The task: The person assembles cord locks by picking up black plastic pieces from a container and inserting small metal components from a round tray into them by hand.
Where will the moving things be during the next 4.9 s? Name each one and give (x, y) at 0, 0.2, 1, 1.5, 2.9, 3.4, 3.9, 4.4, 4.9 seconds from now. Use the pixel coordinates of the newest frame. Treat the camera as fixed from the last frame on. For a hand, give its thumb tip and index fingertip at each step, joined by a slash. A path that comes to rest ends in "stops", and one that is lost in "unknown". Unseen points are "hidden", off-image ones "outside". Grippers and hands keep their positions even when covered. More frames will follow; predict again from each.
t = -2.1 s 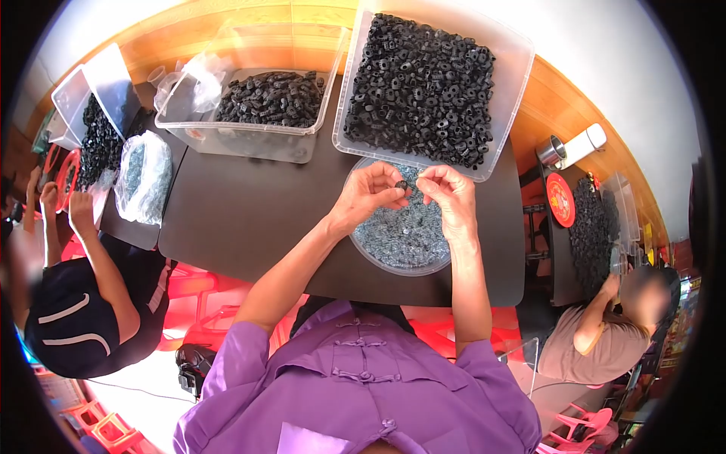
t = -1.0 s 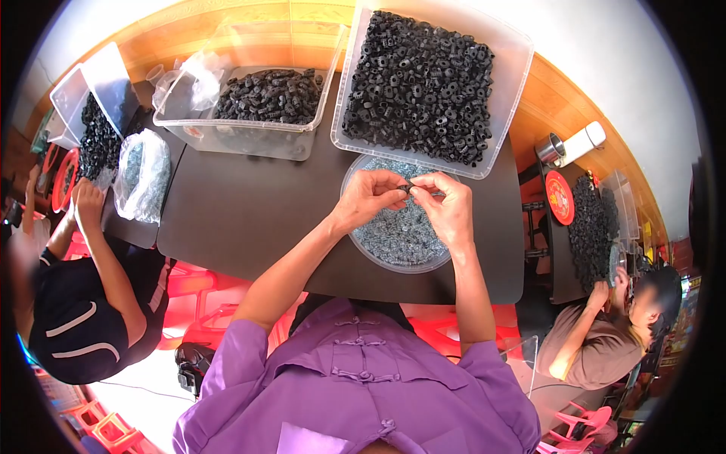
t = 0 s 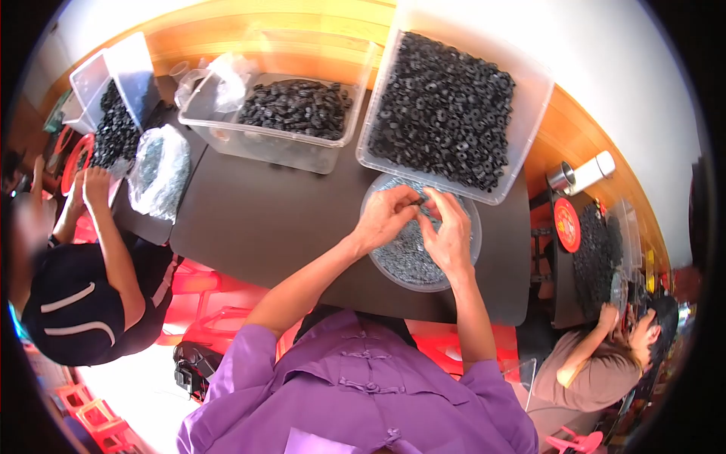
left hand: (414, 210)/(415, 203) (416, 211)/(416, 204) (414, 215)/(415, 210) (414, 217)/(412, 212) (415, 214)/(417, 212) (415, 209)/(416, 207) (291, 95)/(281, 78) (441, 161)/(446, 150) (429, 172)/(438, 153)
right hand: (423, 216)/(427, 191) (414, 220)/(424, 195) (413, 218)/(423, 206) (414, 221)/(424, 206) (416, 217)/(426, 203) (416, 217)/(428, 192) (484, 233)/(487, 226) (486, 238)/(488, 234) (487, 239)/(488, 235)

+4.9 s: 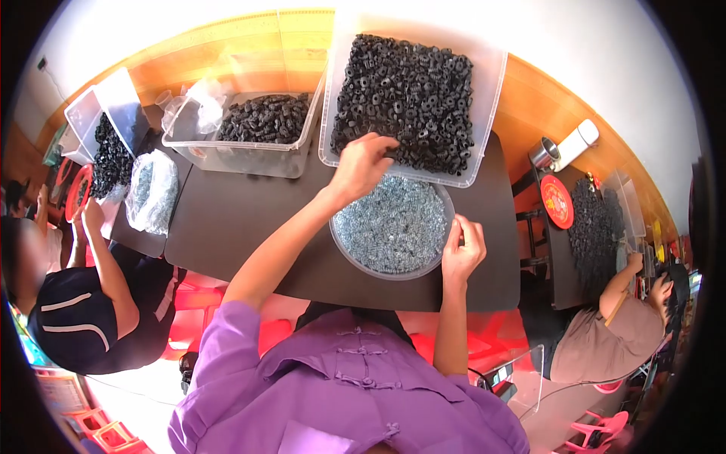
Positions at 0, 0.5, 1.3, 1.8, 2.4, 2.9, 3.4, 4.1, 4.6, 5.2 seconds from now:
black plastic cord lock body: (391, 149) (339, 218) (363, 225) (364, 231) (358, 227) (357, 227) (357, 224) (359, 229) stops
black plastic plunger: hidden hidden hidden hidden hidden (404, 146) (367, 215) (364, 227) hidden hidden
left hand: (388, 162)/(394, 142) (339, 223)/(339, 214) (363, 232)/(362, 221) (365, 236)/(365, 226) (359, 234)/(358, 225) (358, 232)/(356, 223) (356, 229)/(356, 221) (361, 235)/(361, 224) (362, 233)/(361, 223) (360, 237)/(356, 230)
right hand: (458, 222)/(459, 217) (402, 217)/(403, 211) (379, 217)/(379, 216) (371, 229)/(375, 225) (404, 161)/(408, 156) (397, 147)/(399, 142) (370, 219)/(366, 212) (370, 226)/(368, 223) (370, 226)/(370, 221) (360, 245)/(366, 221)

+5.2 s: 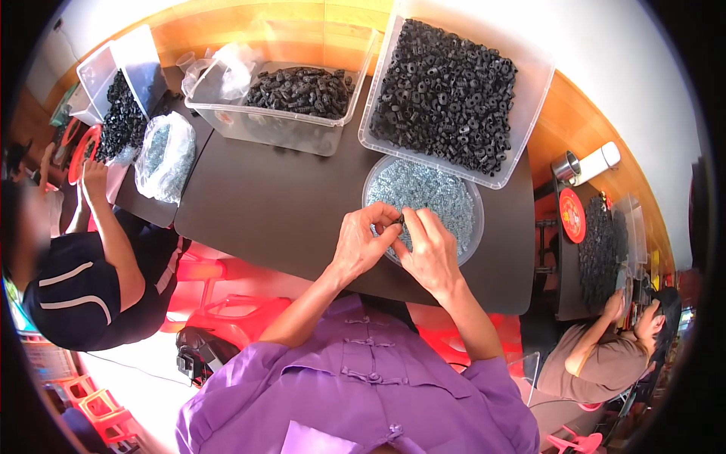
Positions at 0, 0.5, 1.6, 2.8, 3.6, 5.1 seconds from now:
black plastic cord lock body: hidden hidden hidden (433, 119) (409, 214) (404, 210)
left hand: (397, 227)/(392, 219) (395, 226)/(395, 227) (347, 164)/(349, 156) (431, 129)/(438, 113) (404, 217)/(404, 209) (401, 212)/(406, 203)
right hand: (396, 235)/(406, 211) (400, 233)/(411, 213) (418, 230)/(437, 203) (453, 233)/(453, 227) (422, 215)/(425, 205) (423, 179)/(421, 175)

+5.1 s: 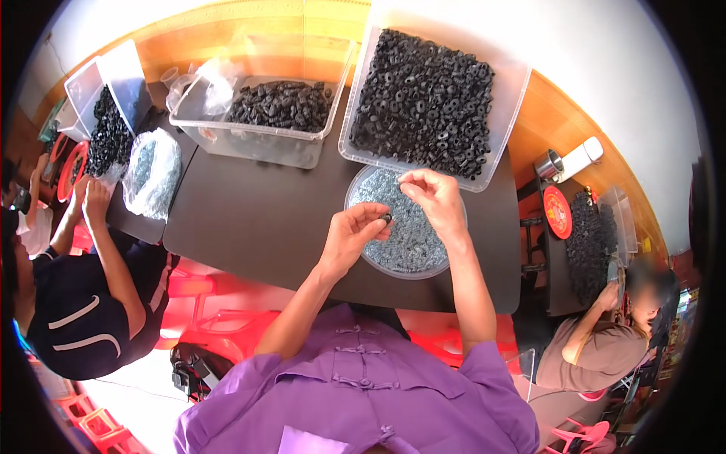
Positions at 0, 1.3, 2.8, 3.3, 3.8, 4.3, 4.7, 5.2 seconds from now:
black plastic cord lock body: (386, 218) (387, 224) (392, 233) (391, 231) (392, 224) hidden hidden hidden
left hand: (383, 220)/(388, 211) (384, 230)/(389, 221) (388, 235)/(386, 239) (391, 233)/(393, 237) (386, 229)/(389, 226) (277, 98)/(271, 67) (366, 132)/(376, 125) (368, 135)/(371, 133)
right hand: (403, 186)/(401, 183) (398, 223)/(400, 222) (391, 242)/(398, 221) (390, 241)/(397, 223) (387, 241)/(398, 209) (418, 243)/(423, 233) (420, 248)/(423, 241) (425, 246)/(427, 241)

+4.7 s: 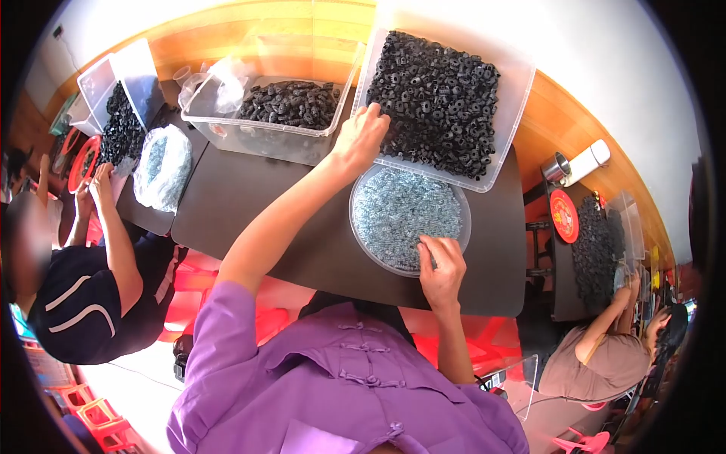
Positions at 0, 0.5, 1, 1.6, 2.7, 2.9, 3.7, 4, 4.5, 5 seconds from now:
black plastic cord lock body: hidden hidden (368, 189) (371, 209) (374, 211) (378, 215) (371, 215) (365, 217) stops
small metal spring: hidden hidden hidden (405, 194) (387, 210) (382, 213) hidden hidden hidden hidden
left hand: (372, 131)/(382, 124) (373, 134)/(377, 132) (365, 184)/(374, 179) (368, 203)/(370, 200) (377, 216)/(375, 202) (378, 223)/(374, 211) (374, 221)/(370, 211) (368, 223)/(363, 214) stops
right hand: (422, 246)/(425, 239) (427, 244)/(429, 239) (419, 221)/(422, 214) (408, 195)/(410, 191) (392, 212)/(392, 208) (387, 213)/(390, 209) (399, 171)/(403, 155) (395, 169)/(398, 159) (395, 171)/(397, 152) (391, 164)/(396, 158)

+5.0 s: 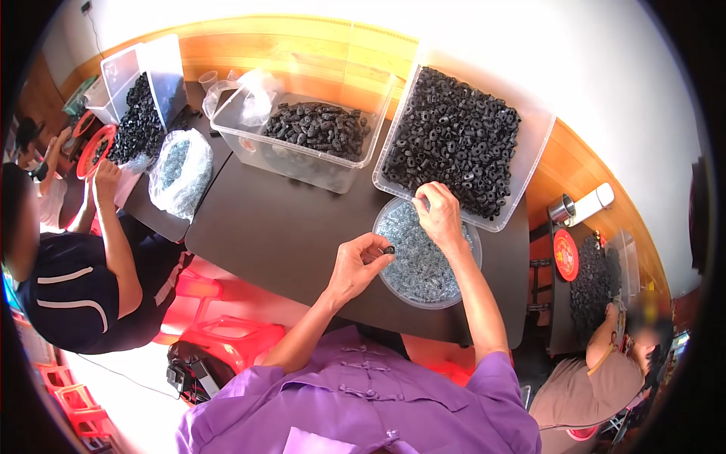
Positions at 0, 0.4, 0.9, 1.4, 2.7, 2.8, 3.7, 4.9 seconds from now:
black plastic cord lock body: (389, 251) (390, 252) (392, 253) (395, 255) (407, 257) (408, 256) (415, 255) (414, 262)
black plastic plunger: hidden (416, 198) (439, 212) (424, 244) hidden hidden hidden hidden
left hand: (390, 256)/(387, 249) (392, 258)/(388, 249) (393, 259)/(392, 249) (397, 261)/(396, 252) (406, 261)/(408, 251) (407, 260)/(409, 250) (411, 258)/(411, 250) (409, 262)/(406, 264)
right hand: (416, 200)/(421, 195) (414, 202)/(416, 189) (439, 213)/(436, 207) (425, 246)/(421, 240) (417, 258)/(417, 257) (419, 257)/(419, 255) (412, 265)/(422, 248) (408, 269)/(417, 260)

